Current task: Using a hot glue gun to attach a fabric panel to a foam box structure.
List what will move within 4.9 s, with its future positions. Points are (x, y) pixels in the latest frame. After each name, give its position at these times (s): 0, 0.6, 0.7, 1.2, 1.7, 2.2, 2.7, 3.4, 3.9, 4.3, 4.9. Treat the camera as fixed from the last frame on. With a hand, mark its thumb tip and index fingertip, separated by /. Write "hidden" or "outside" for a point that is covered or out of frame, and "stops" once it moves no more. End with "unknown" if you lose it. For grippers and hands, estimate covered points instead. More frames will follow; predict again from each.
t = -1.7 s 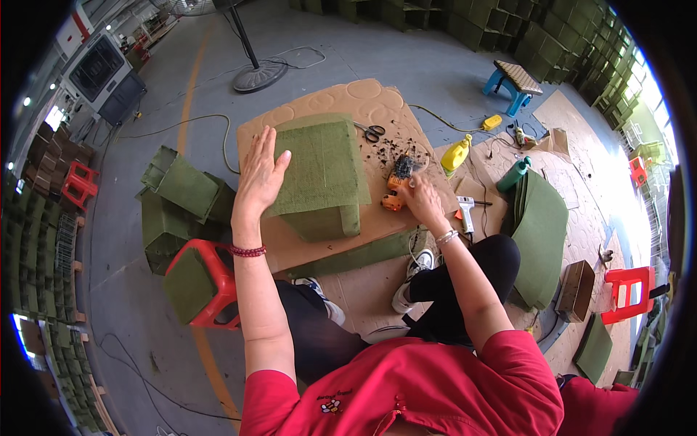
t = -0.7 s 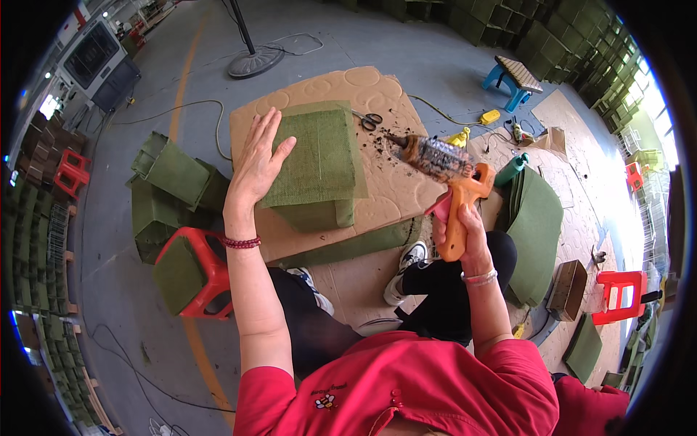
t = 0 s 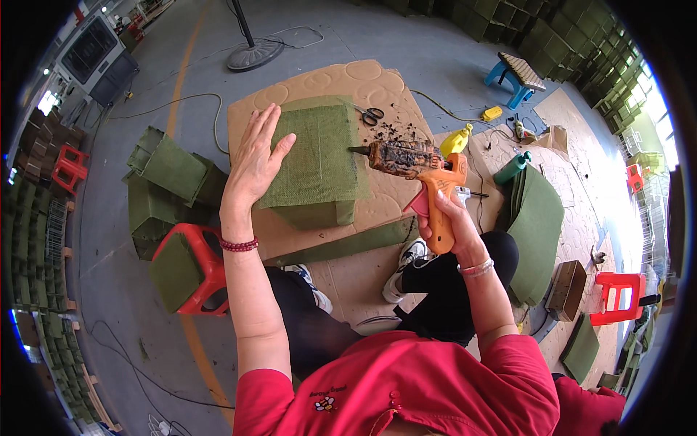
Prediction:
orange hot glue gun: (427, 175) (419, 143) (416, 138) (419, 148) (428, 192) (452, 199) (413, 175) (430, 218) (427, 200) (420, 202) (432, 193)
green foam box: (310, 172) (310, 172) (310, 172) (310, 172) (310, 172) (320, 157) (315, 158) (318, 166) stops
green mesh fabric panel: (313, 154) (313, 153) (314, 153) (308, 152) (308, 151) (315, 132) (308, 135) (306, 132) (304, 120) (304, 123) (309, 127)
left hand: (294, 136)/(274, 108) (294, 137)/(274, 109) (294, 136)/(274, 109) (292, 135)/(273, 109) (290, 133)/(272, 108) (279, 122)/(255, 111) (255, 125)/(247, 121) (303, 180)/(306, 156) (295, 142)/(293, 128) (299, 131)/(295, 122) (299, 119)/(293, 117)
right hand: (438, 189)/(426, 192) (428, 155)/(419, 165) (426, 150)/(418, 159) (428, 161)/(421, 168) (441, 206)/(428, 217) (450, 233)/(431, 202) (391, 196)/(397, 165) (413, 243)/(411, 223) (408, 224)/(406, 207) (403, 229)/(401, 212) (414, 211)/(416, 196)

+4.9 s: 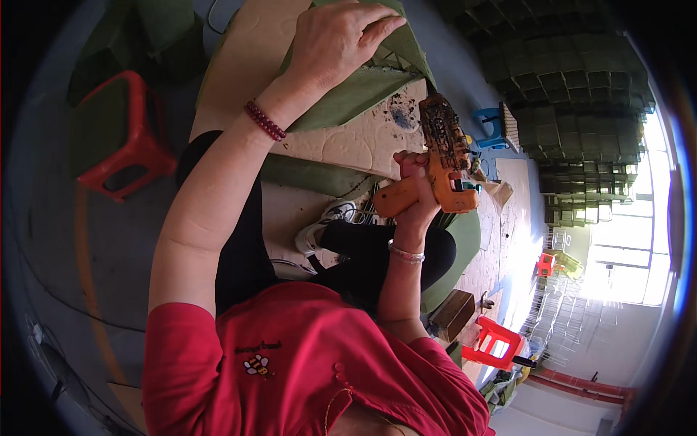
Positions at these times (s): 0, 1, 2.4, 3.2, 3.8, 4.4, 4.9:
orange hot glue gun: (441, 163) (442, 163) (433, 163) (431, 163) (418, 162) (409, 163) (403, 164)
right hand: (413, 169)/(420, 158) (414, 169)/(420, 159) (407, 172)/(411, 161) (406, 172)/(407, 161) (394, 177)/(394, 164) (384, 179)/(387, 164) (379, 178)/(384, 161)

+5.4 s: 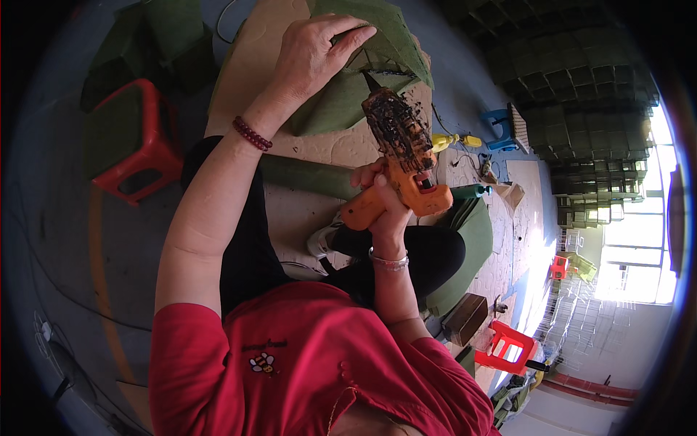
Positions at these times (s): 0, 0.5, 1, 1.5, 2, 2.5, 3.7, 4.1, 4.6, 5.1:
orange hot glue gun: (401, 160) (397, 161) (407, 159) (397, 159) (401, 161) (398, 161) (434, 161) (441, 152) (426, 154) (413, 154)
green mesh fabric panel: (381, 35) (378, 35) (383, 32) (388, 30) (383, 32) (379, 31) (371, 36) (371, 42) (363, 43) (359, 43)
left hand: (366, 34)/(362, 26) (365, 35)/(361, 27) (369, 33)/(365, 26) (377, 28)/(369, 21) (370, 33)/(364, 28) (366, 34)/(360, 27) (348, 64)/(354, 55) (327, 83)/(343, 74) (309, 86)/(337, 77) (309, 88)/(334, 81)
right hand: (375, 179)/(376, 166) (373, 180)/(372, 165) (382, 177)/(383, 163) (369, 182)/(372, 165) (376, 180)/(378, 163) (373, 180)/(375, 163) (415, 160)/(417, 157) (433, 152)/(429, 147) (436, 165)/(415, 154) (422, 165)/(405, 156)

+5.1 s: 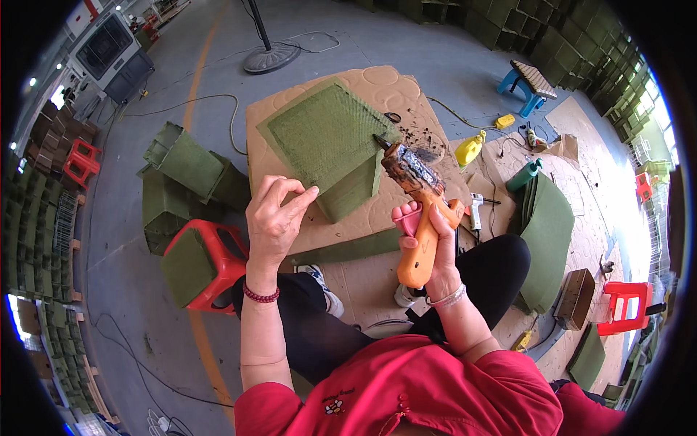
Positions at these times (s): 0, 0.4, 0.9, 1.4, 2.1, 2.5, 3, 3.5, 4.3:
orange hot glue gun: (423, 199) (416, 205) (400, 219) (387, 227) (386, 239) (450, 193) (437, 187) (440, 179) (424, 190)
left hand: (306, 200)/(316, 189) (307, 197)/(316, 187) (308, 197)/(317, 186) (299, 195)/(296, 190) (264, 164)/(264, 155) (288, 161)/(281, 141) (293, 162)/(289, 140) (294, 162)/(288, 140) (274, 149)/(257, 143)
right hand: (435, 205)/(416, 205) (429, 211)/(410, 210) (411, 225)/(392, 226) (397, 235)/(379, 238) (397, 244)/(377, 249) (458, 200)/(439, 199) (443, 191)/(428, 195) (445, 178)/(431, 182) (417, 196)/(408, 178)

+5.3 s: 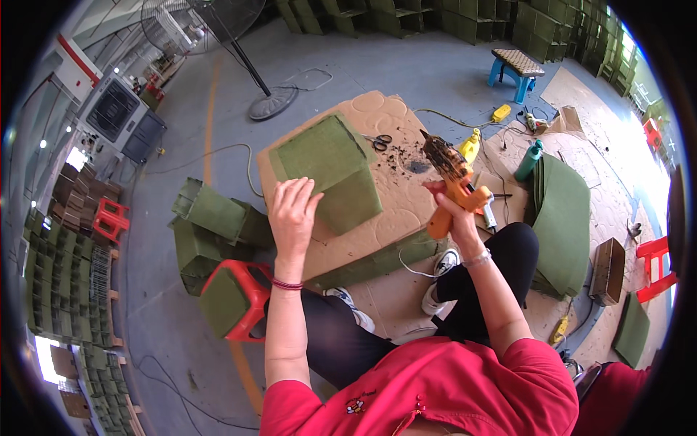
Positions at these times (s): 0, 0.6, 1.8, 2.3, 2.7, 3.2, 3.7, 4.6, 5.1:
orange hot glue gun: (452, 182) (381, 233) (372, 232) (371, 232) (383, 227) (388, 225) (375, 231) (396, 225) (404, 219)
left hand: (318, 194)/(311, 181) (297, 184)/(296, 174) stops
right hand: (438, 196)/(436, 184) (372, 259)/(368, 253) (363, 257)/(363, 251) (363, 256)/(362, 251) (375, 248)/(374, 246) (378, 247)/(377, 245) (365, 252)/(364, 247) (385, 243)/(384, 243) (390, 238)/(389, 237)

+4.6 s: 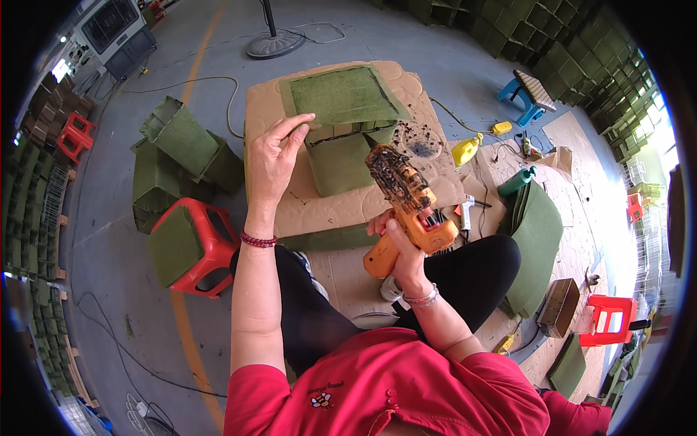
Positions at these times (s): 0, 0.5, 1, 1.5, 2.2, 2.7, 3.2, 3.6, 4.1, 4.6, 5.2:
orange hot glue gun: (405, 205) (416, 201) (426, 198) (430, 189) (441, 181) (444, 173) (446, 170) (448, 170) (447, 184) (437, 188) (426, 169)
right hand: (389, 221)/(386, 220) (396, 217)/(392, 215) (407, 212)/(404, 210) (416, 201)/(413, 198) (427, 192)/(425, 187) (435, 183)/(432, 177) (439, 179)/(434, 176) (441, 181)/(436, 178) (439, 197)/(437, 190) (431, 204)/(428, 193) (415, 179)/(429, 177)

